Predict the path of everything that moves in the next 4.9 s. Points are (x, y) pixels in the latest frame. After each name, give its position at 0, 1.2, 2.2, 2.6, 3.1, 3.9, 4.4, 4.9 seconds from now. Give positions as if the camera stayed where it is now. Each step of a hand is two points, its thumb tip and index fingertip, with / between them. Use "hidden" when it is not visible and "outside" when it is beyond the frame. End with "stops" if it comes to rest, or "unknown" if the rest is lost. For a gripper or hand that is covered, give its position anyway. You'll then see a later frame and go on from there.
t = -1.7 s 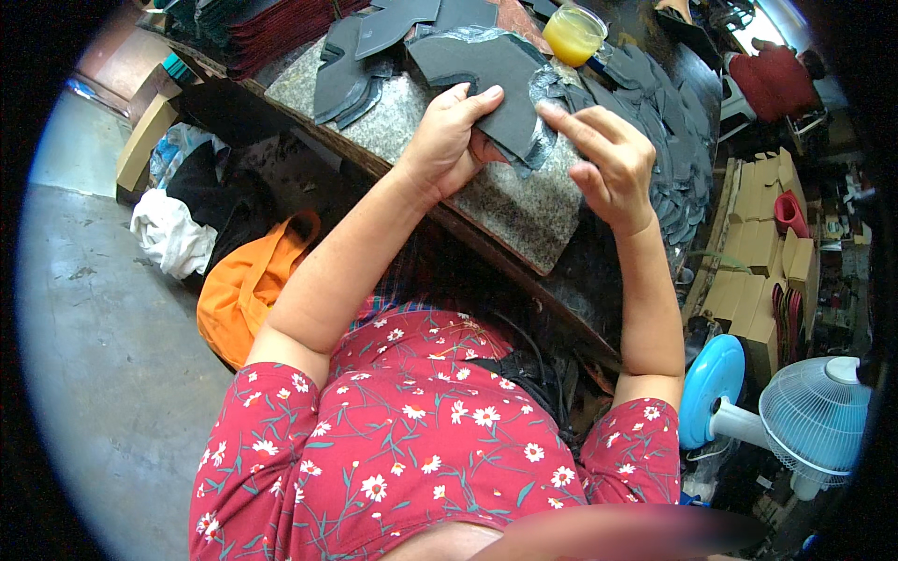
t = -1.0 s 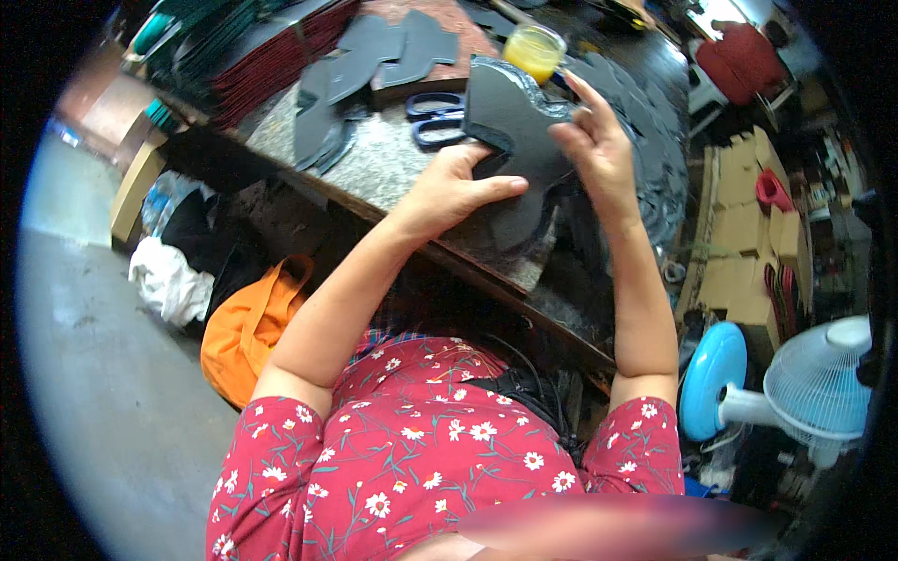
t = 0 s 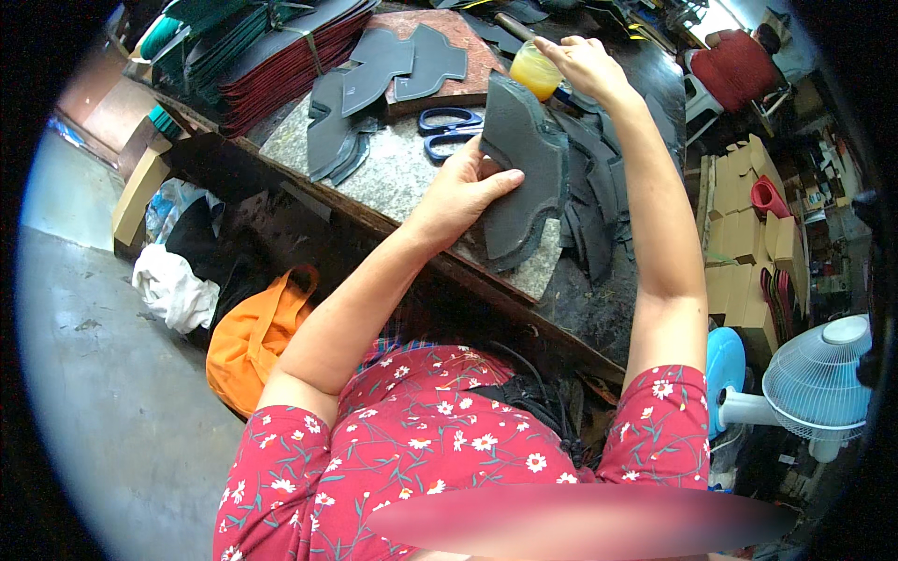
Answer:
grey shoe-upper piece: (530, 165) (511, 205) (510, 138) (483, 129) (470, 123) (462, 119) (484, 130) (585, 151)
left hand: (522, 176)/(521, 142) (511, 181)/(518, 136) (521, 178)/(523, 150) (504, 156)/(510, 140) (485, 144)/(489, 129) (478, 137)/(483, 120) (486, 154)/(494, 140) (523, 180)/(522, 153)
right hand: (552, 58)/(541, 40) (622, 138)/(532, 125) (558, 154)/(563, 107) (560, 171)/(538, 122) (608, 177)/(531, 164) (525, 235)/(514, 172) (572, 194)/(537, 136) (621, 138)/(639, 96)

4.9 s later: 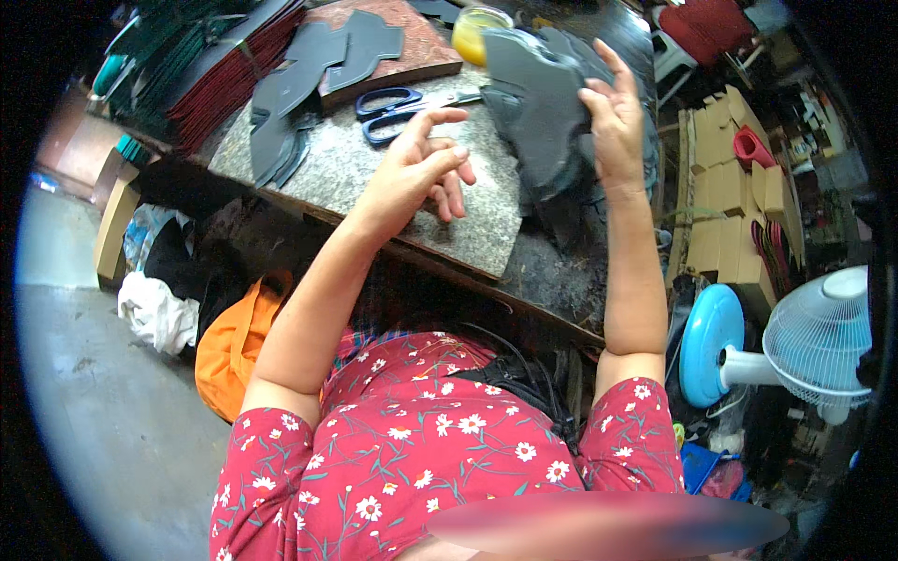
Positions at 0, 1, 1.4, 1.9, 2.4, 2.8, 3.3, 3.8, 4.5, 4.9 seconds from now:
bunch of grey shoe-upper pieces: (334, 56) (352, 39) (319, 0) (457, 150) (388, 137) (399, 138) (399, 136) (398, 137) (403, 192) (450, 84)
grey shoe-upper piece: hidden hidden hidden hidden hidden hidden hidden outside (436, 130) (471, 121)
left hand: (468, 151)/(469, 123) (372, 77)/(361, 49) (303, 18)/outside (420, 148)/(438, 110) (415, 150)/(403, 115) (428, 142)/(424, 127) (440, 148)/(435, 138) (433, 141)/(427, 128) (435, 148)/(433, 124) (471, 117)/(428, 62)
right hand: (577, 93)/(593, 47) (484, 8)/(506, 7) (497, 9)/(510, 17) (499, 158)/(497, 58) (460, 128)/(482, 30) (454, 9)/outside outside outside (461, 100)/(489, 18) (514, 101)/(569, 17)

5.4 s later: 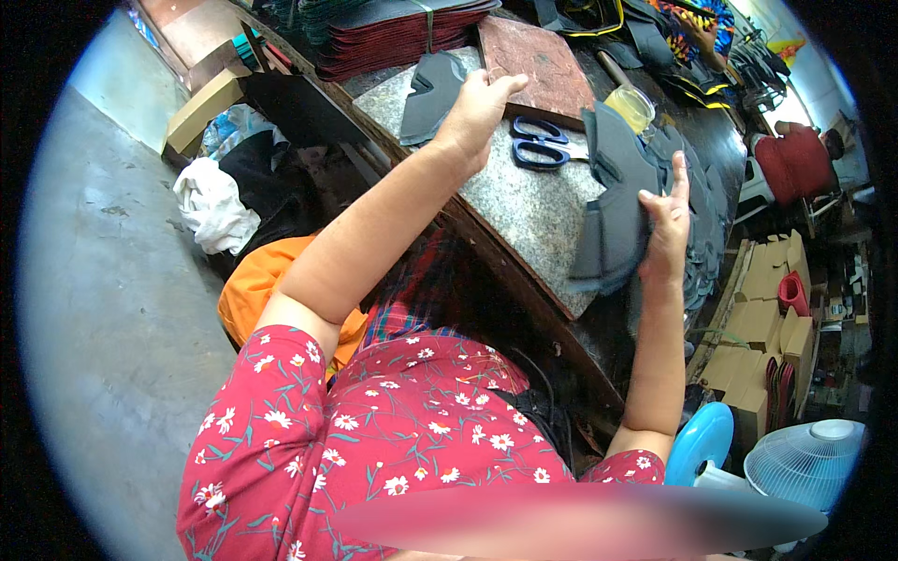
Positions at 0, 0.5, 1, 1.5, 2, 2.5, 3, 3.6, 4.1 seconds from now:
bunch of grey shoe-upper pieces: (603, 231) (589, 239) (611, 234) (612, 226) (618, 228) (630, 241) (625, 238) (592, 225) (573, 210)
grey shoe-upper piece: (624, 189) (613, 193) (630, 197) (624, 184) (628, 184) (641, 196) (639, 193) (616, 186) (589, 189)
reddish-brown square board: (540, 67) (557, 68) (545, 76) (252, 143) (203, 136) (213, 135) (224, 136) stops
left hand: (528, 73)/(512, 69) (544, 68)/(529, 77) (509, 53)/(514, 55) (126, 210)/(141, 171) (178, 169)/(182, 160) (209, 138)/(210, 141) (259, 117)/(258, 117) (602, 202)/(582, 172) (604, 180)/(595, 162)
right hand: (641, 191)/(677, 153) (622, 207)/(662, 162) (637, 205)/(677, 166) (640, 205)/(676, 166) (643, 209)/(675, 172) (649, 215)/(686, 180) (648, 212)/(681, 177) (626, 204)/(663, 162) (604, 202)/(663, 160)

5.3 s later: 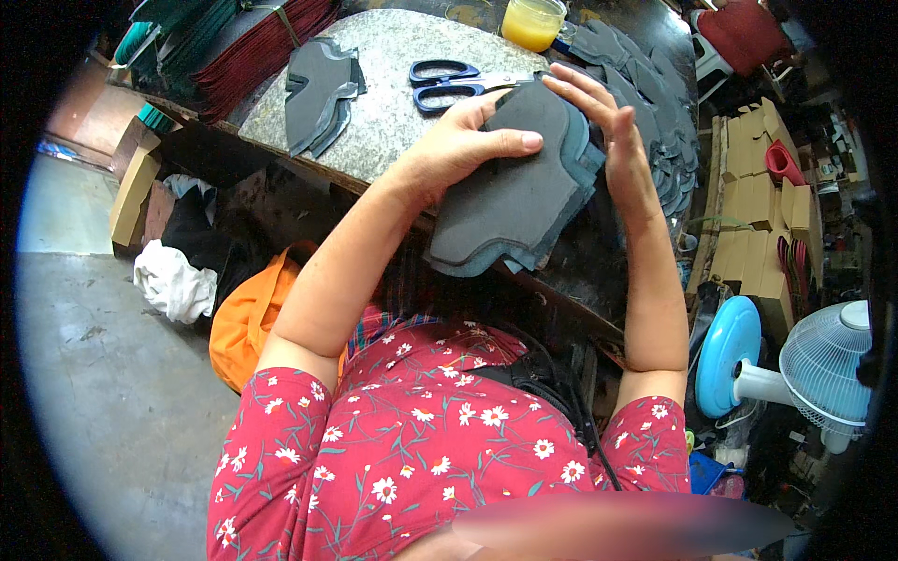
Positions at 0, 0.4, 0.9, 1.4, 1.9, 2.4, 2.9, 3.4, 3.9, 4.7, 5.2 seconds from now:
bunch of grey shoe-upper pieces: (519, 189) (507, 167) (506, 154) (504, 122) (505, 115) (492, 117) (493, 128) (476, 115) (472, 106) (487, 117) (490, 118)
grey shoe-upper piece: (516, 180) (501, 163) (502, 148) (498, 111) (495, 94) (478, 86) (483, 87) (465, 80) (460, 76) (473, 77) (483, 77)
left hand: (540, 138)/(541, 112) (519, 106)/(523, 96) (508, 96)/(513, 87) (473, 66)/(485, 63) (488, 68)/(496, 65) (480, 70)/(479, 69) (485, 70)/(485, 72) (458, 62)/(461, 68) (455, 64)/(458, 71) (476, 70)/(485, 79) (488, 81)/(492, 93)
right hand: (634, 119)/(548, 87) (601, 150)/(546, 104) (599, 160)/(548, 104) (569, 6)/(563, 10) outside/(569, 15) (565, 125)/(539, 87) (553, 125)/(539, 79) (561, 144)/(514, 107) (504, 200)/(508, 136) (553, 141)/(552, 115) (515, 151)/(517, 118)

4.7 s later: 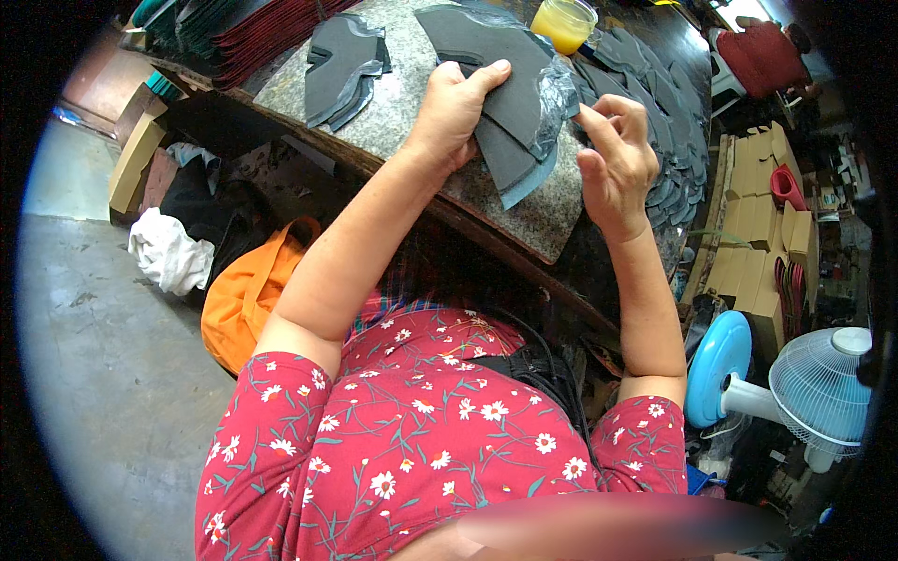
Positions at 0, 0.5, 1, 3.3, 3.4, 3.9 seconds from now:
bunch of grey shoe-upper pieces: (512, 109) (514, 111) (522, 96) (530, 108) (501, 67) (530, 108)
grey shoe-upper piece: (508, 67) (517, 69) (514, 61) (611, 95) (613, 126) (612, 142)
left hand: (507, 62)/(514, 72) (518, 74)/(518, 86) (534, 80)/(530, 73) (510, 68)/(522, 67) (456, 44)/(463, 49) (520, 64)/(525, 56)
right hand: (580, 140)/(577, 115) (541, 145)/(544, 113) outside/(590, 5) (647, 129)/(668, 88) (660, 138)/(662, 102) outside

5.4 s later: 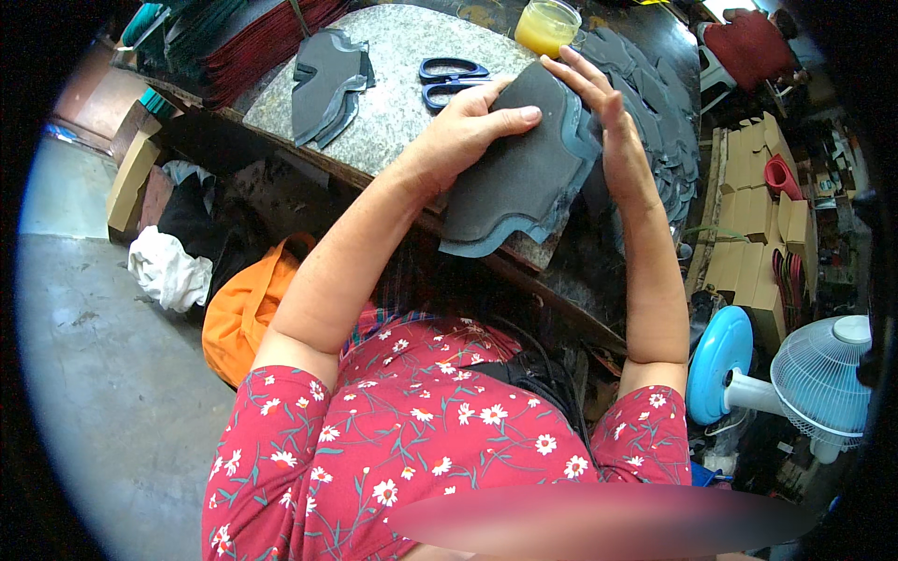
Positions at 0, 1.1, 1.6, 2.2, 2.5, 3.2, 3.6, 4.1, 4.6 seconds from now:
bunch of grey shoe-upper pieces: (522, 165) (519, 106) (516, 85) (493, 65) (498, 65) (488, 66) (489, 67) (475, 64) (468, 64)
left hand: (539, 112)/(542, 97) (498, 67)/(512, 64) (527, 89)/(528, 78) (504, 77)/(510, 72) (505, 75)/(510, 71) (492, 72)/(500, 60) (494, 74)/(499, 66) (479, 66)/(491, 57) (478, 69)/(487, 60)
right hand: (625, 102)/(550, 66) (562, 97)/(577, 45) (544, 2)/(567, 9) (596, 80)/(540, 56) (574, 106)/(553, 58) (642, 119)/(539, 81) (555, 143)/(530, 84) (636, 129)/(527, 98) (527, 204)/(519, 142)

